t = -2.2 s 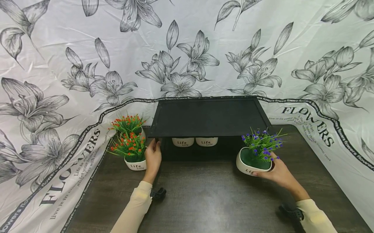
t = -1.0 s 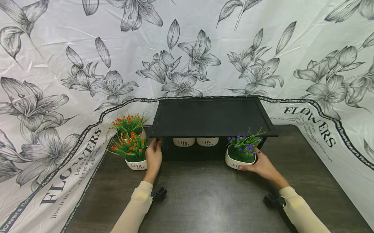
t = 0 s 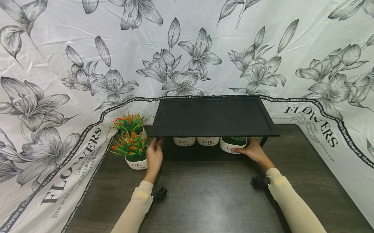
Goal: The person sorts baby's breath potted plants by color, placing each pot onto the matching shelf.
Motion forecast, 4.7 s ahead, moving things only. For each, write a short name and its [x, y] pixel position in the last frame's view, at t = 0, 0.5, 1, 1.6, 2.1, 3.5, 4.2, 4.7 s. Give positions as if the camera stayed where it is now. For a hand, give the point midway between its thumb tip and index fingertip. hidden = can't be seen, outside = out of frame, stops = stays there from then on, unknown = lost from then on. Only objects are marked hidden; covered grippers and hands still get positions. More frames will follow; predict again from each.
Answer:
right hand: [235, 141] [235, 133] [234, 134] [234, 134] [239, 133] [262, 135] stops

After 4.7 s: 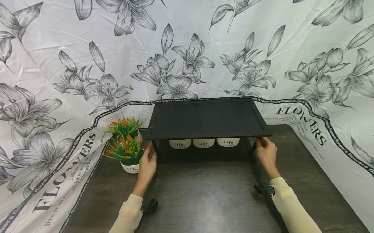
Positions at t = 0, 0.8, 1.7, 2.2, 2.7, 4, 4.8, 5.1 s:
white pot with orange flowers: [130, 159] [130, 159] [135, 158] [134, 157] [129, 149] [146, 107] [185, 99] [201, 96]
left hand: [151, 148] [121, 169] [133, 161] [131, 159] [126, 151] [145, 111] [182, 103] [196, 99]

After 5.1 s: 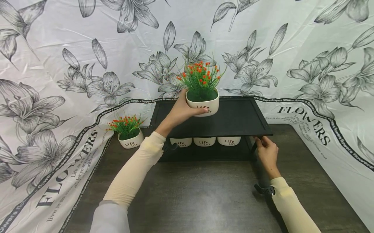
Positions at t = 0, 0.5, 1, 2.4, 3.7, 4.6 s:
white pot with orange flowers: [202, 95] [227, 95] [237, 99] [235, 102] stops
left hand: [198, 98] [221, 97] [231, 101] [209, 102] [127, 136] [117, 138]

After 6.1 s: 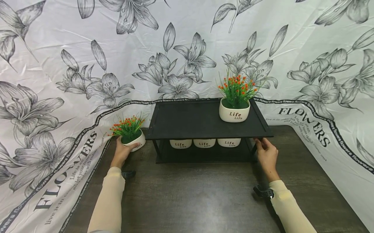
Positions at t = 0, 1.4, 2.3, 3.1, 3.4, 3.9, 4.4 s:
white pot with orange flowers: [131, 135] [128, 113] [149, 97] [179, 94] [187, 97] [190, 102] [188, 103]
left hand: [127, 139] [126, 116] [148, 100] [175, 95] [182, 99] [184, 104] [182, 105]

